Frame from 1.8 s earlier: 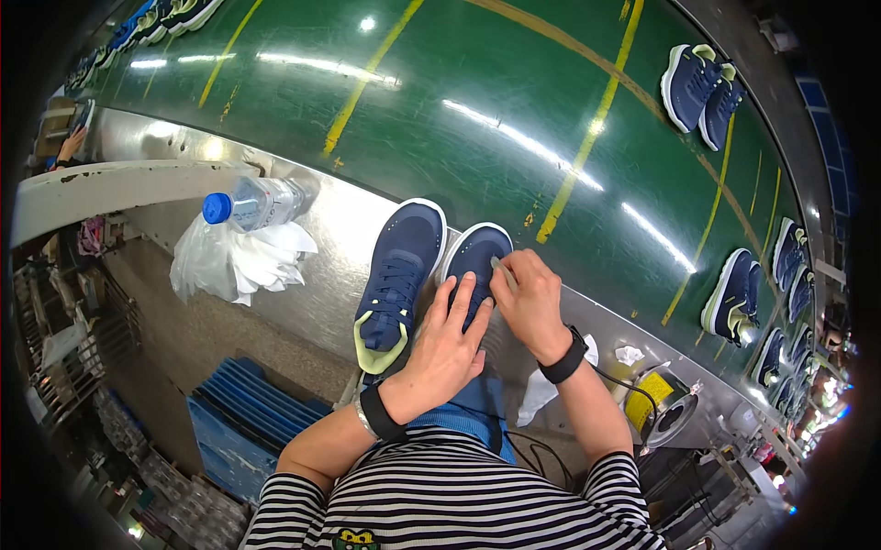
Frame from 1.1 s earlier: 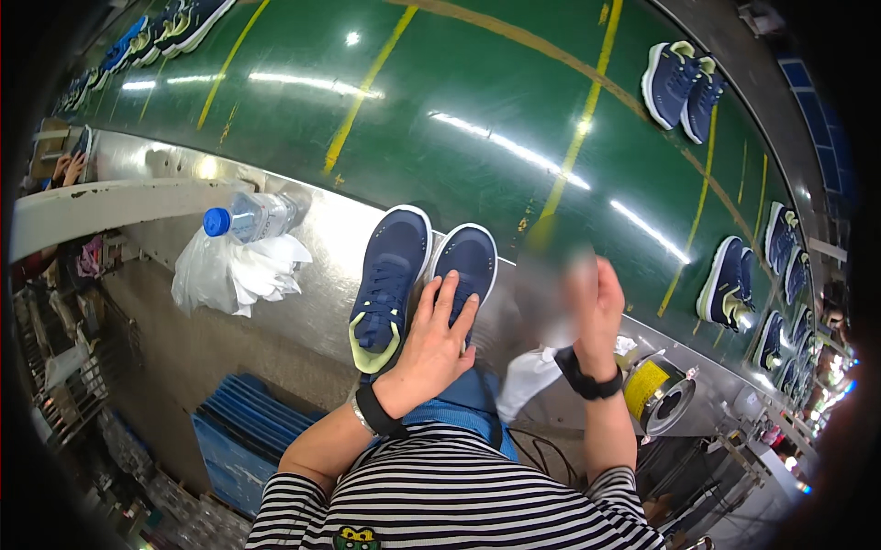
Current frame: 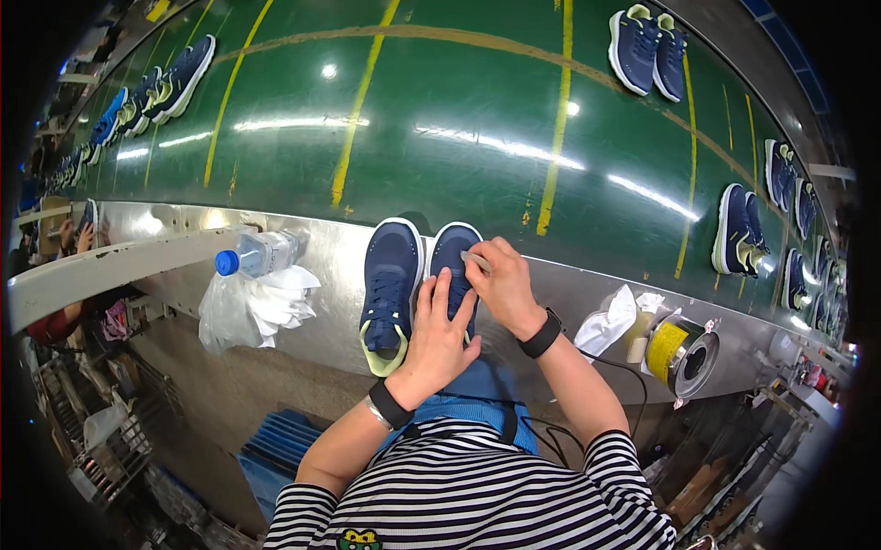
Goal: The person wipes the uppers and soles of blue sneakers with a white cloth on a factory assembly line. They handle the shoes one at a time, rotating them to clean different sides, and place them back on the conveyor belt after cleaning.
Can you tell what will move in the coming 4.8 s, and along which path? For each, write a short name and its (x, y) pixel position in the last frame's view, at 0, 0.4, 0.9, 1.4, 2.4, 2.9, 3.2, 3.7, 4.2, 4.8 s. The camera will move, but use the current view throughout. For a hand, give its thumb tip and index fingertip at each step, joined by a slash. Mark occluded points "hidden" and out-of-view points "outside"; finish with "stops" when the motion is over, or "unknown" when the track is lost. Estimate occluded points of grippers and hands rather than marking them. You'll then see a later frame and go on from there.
small pale oval rubber eraser: (475, 260) (466, 249) (466, 255) (463, 241) (466, 246) (461, 243) (459, 241) hidden hidden (533, 209)
right hand: (470, 259)/(472, 254) (465, 252)/(468, 247) (466, 255)/(469, 251) (463, 246)/(466, 242) (463, 249)/(464, 242) (459, 248)/(458, 243) (457, 245)/(457, 239) (461, 251)/(463, 246) (457, 248)/(458, 243) (508, 206)/(511, 202)

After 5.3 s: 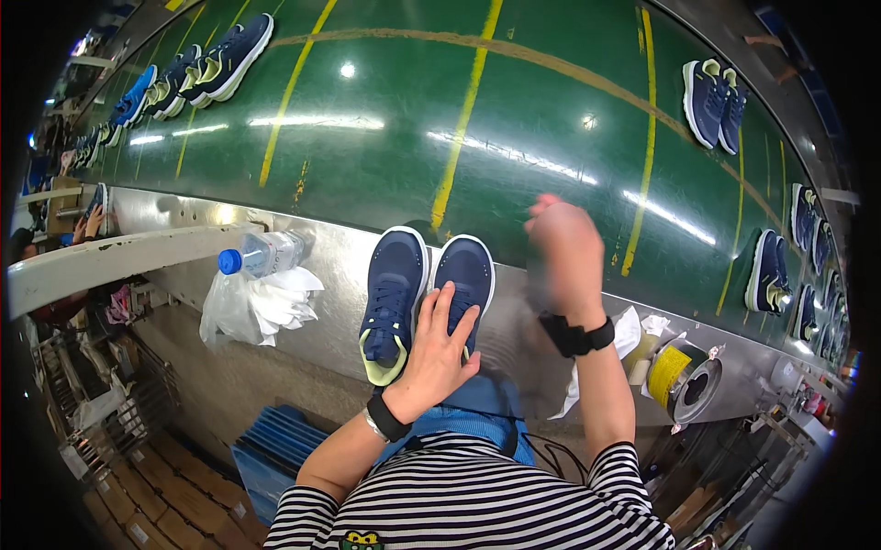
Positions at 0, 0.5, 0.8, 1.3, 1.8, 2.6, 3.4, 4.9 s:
navy sneaker with white sole: (392, 302) (392, 302) (392, 302) (392, 302) (392, 302) (392, 302) (392, 302) (420, 288)
navy sneaker with white sole: (461, 291) (459, 294) (451, 297) (460, 293) (460, 292) (459, 292) (461, 290) (500, 307)
small pale oval rubber eraser: (544, 252) (533, 271) (520, 265) (502, 255) hidden hidden (560, 304) (564, 306)
right hand: (535, 227)/(531, 218) (524, 266)/(525, 258) (467, 257)/(470, 255) (493, 255)/(492, 248) (486, 275)/(482, 270) (493, 250)/(491, 247) (552, 304)/(558, 288) (507, 353)/(551, 325)

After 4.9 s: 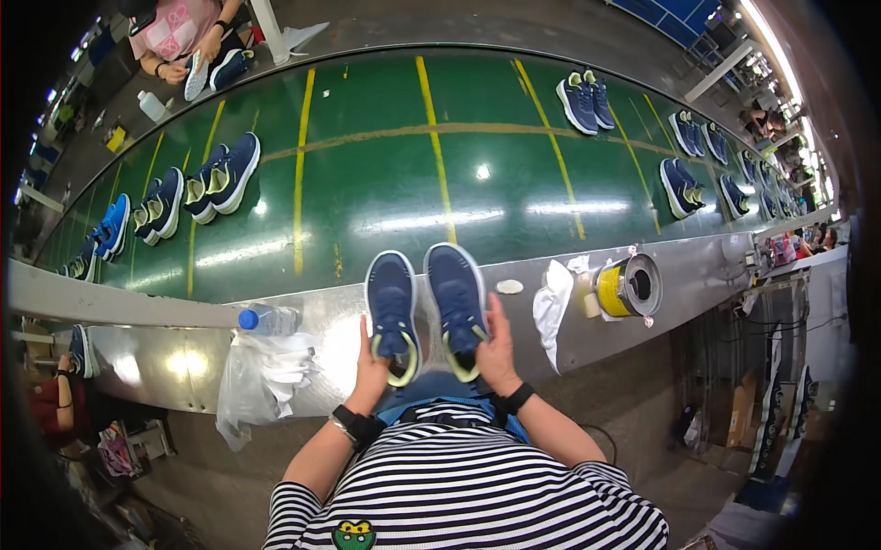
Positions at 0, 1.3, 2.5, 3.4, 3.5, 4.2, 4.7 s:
navy sneaker with white sole: (392, 313) (376, 321) stops
white wiping cloth: (552, 305) (542, 304) (500, 334) (417, 341) (407, 340) (359, 320) (378, 320)
clear plastic bottle with blue cap: (271, 320) (271, 320) (271, 320) (266, 325) (271, 323) (281, 277) (287, 294)
left hand: (384, 355)/(362, 318) (456, 356)/(454, 316) (495, 335)/(495, 324) (280, 331)/(242, 324) (283, 326)/(249, 313) (301, 301)/(332, 277) (292, 302)/(279, 268)
right hand: (478, 334)/(496, 294) (546, 310)/(552, 306) (502, 324)/(496, 313) (408, 324)/(404, 321) (399, 323)/(394, 319) (349, 298)/(343, 296) (378, 302)/(373, 297)

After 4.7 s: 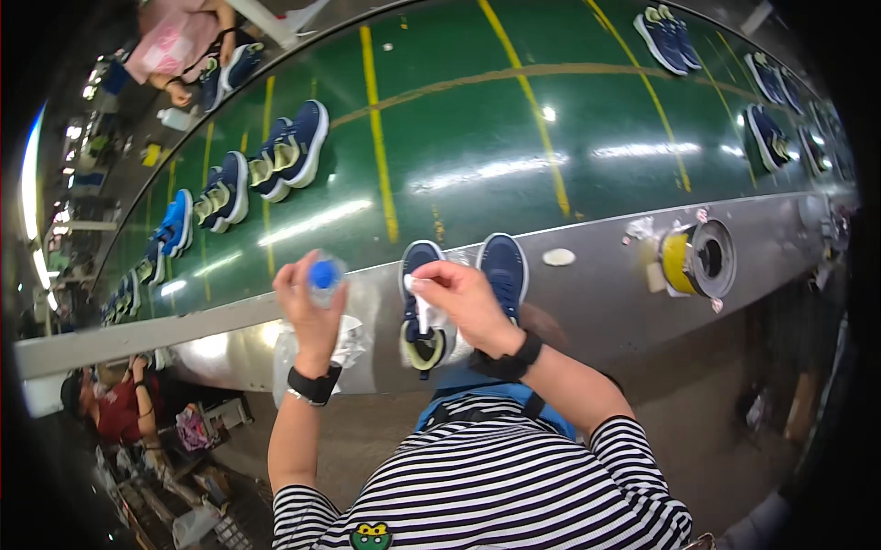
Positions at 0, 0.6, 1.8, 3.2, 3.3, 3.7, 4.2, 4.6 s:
white wiping cloth: (423, 304) (519, 268) (515, 264) (510, 264) (523, 256) (511, 257) (509, 263) (507, 263)
clear plastic bottle with blue cap: (325, 280) (315, 299) stops
left hand: (336, 285)/(315, 255) (321, 315)/(290, 307) (518, 353)/(527, 334) (514, 355)/(523, 337) stops
right hand: (423, 284)/(418, 277) (515, 267)/(515, 261) (513, 268)/(513, 262) (508, 263)/(508, 258) (513, 255)/(513, 249) (507, 258)/(506, 253) (507, 266)/(507, 262) (504, 266)/(503, 261)

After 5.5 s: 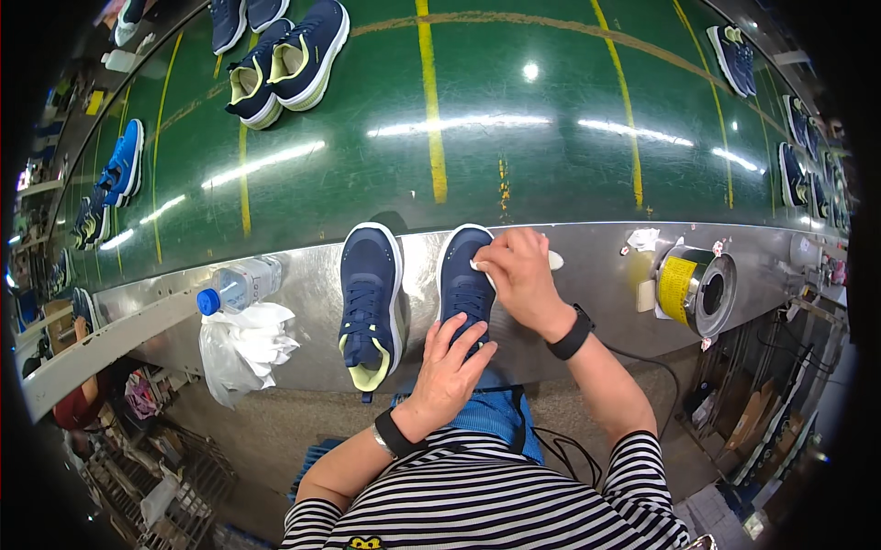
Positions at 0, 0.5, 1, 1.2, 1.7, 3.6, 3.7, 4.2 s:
navy sneaker with white sole: (370, 304) (370, 304) (373, 301) (369, 309) (369, 304) (384, 384) stops
white wiping cloth: (482, 267) (591, 275) (601, 287) (601, 287) (601, 287) (425, 366) (423, 360) (441, 356)
left hand: (479, 363)/(491, 347) (462, 379)/(475, 355) (363, 333)/(367, 307) (354, 331)/(370, 322) (352, 326)/(366, 323) (383, 421)/(392, 406) (384, 417)/(393, 403) (378, 404)/(390, 395)
right hand: (490, 255)/(489, 253) (596, 262)/(602, 248) (472, 331)/(476, 303) (486, 330)/(479, 304) (492, 325)/(485, 304) (432, 367)/(430, 358) (425, 360)/(423, 353) (427, 357)/(427, 348)

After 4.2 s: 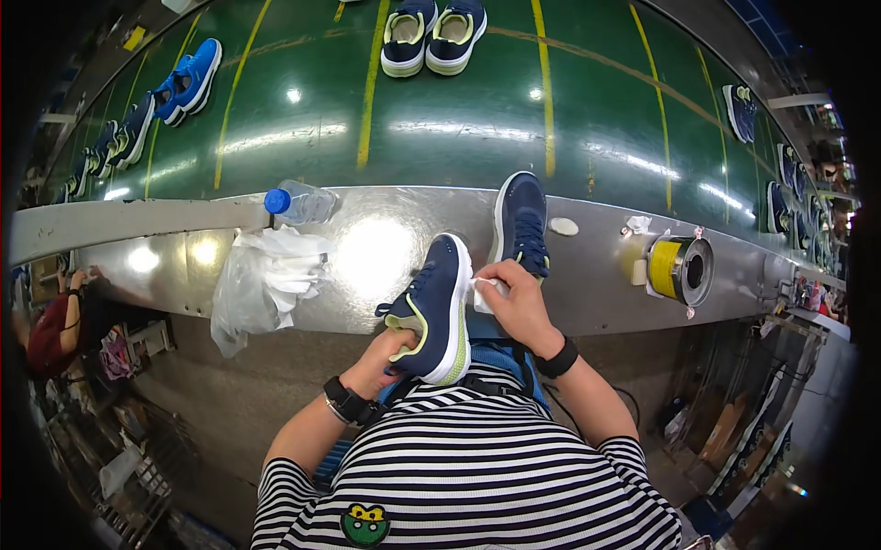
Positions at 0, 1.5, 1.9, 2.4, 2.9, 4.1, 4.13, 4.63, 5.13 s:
navy sneaker with white sole: (435, 309) (446, 249) (441, 245) (427, 216) (431, 204) (413, 231) stops
navy sneaker with white sole: (522, 230) (517, 241) (511, 246) (530, 227) (536, 222) (483, 271) (480, 271) (484, 277) (483, 240)
white wiping cloth: (483, 293) (593, 269) (593, 269) (593, 269) (593, 269) (575, 260) (569, 257) (507, 219) (573, 251)
left hand: (415, 341)/(427, 332) (424, 272)/(409, 242) (420, 265)/(411, 235) (388, 216)/(410, 215) (385, 209)/(413, 210) (490, 279)/(460, 232) (489, 280)/(458, 232) (491, 289)/(463, 239) (493, 263)/(454, 208)
right hand: (479, 286)/(479, 278) (515, 285)/(560, 242) (534, 261)/(534, 239) (568, 234)/(549, 223) (575, 236)/(556, 220) (578, 263)/(583, 254) (575, 262)/(580, 252) (518, 216)/(518, 213) (571, 256)/(585, 236)

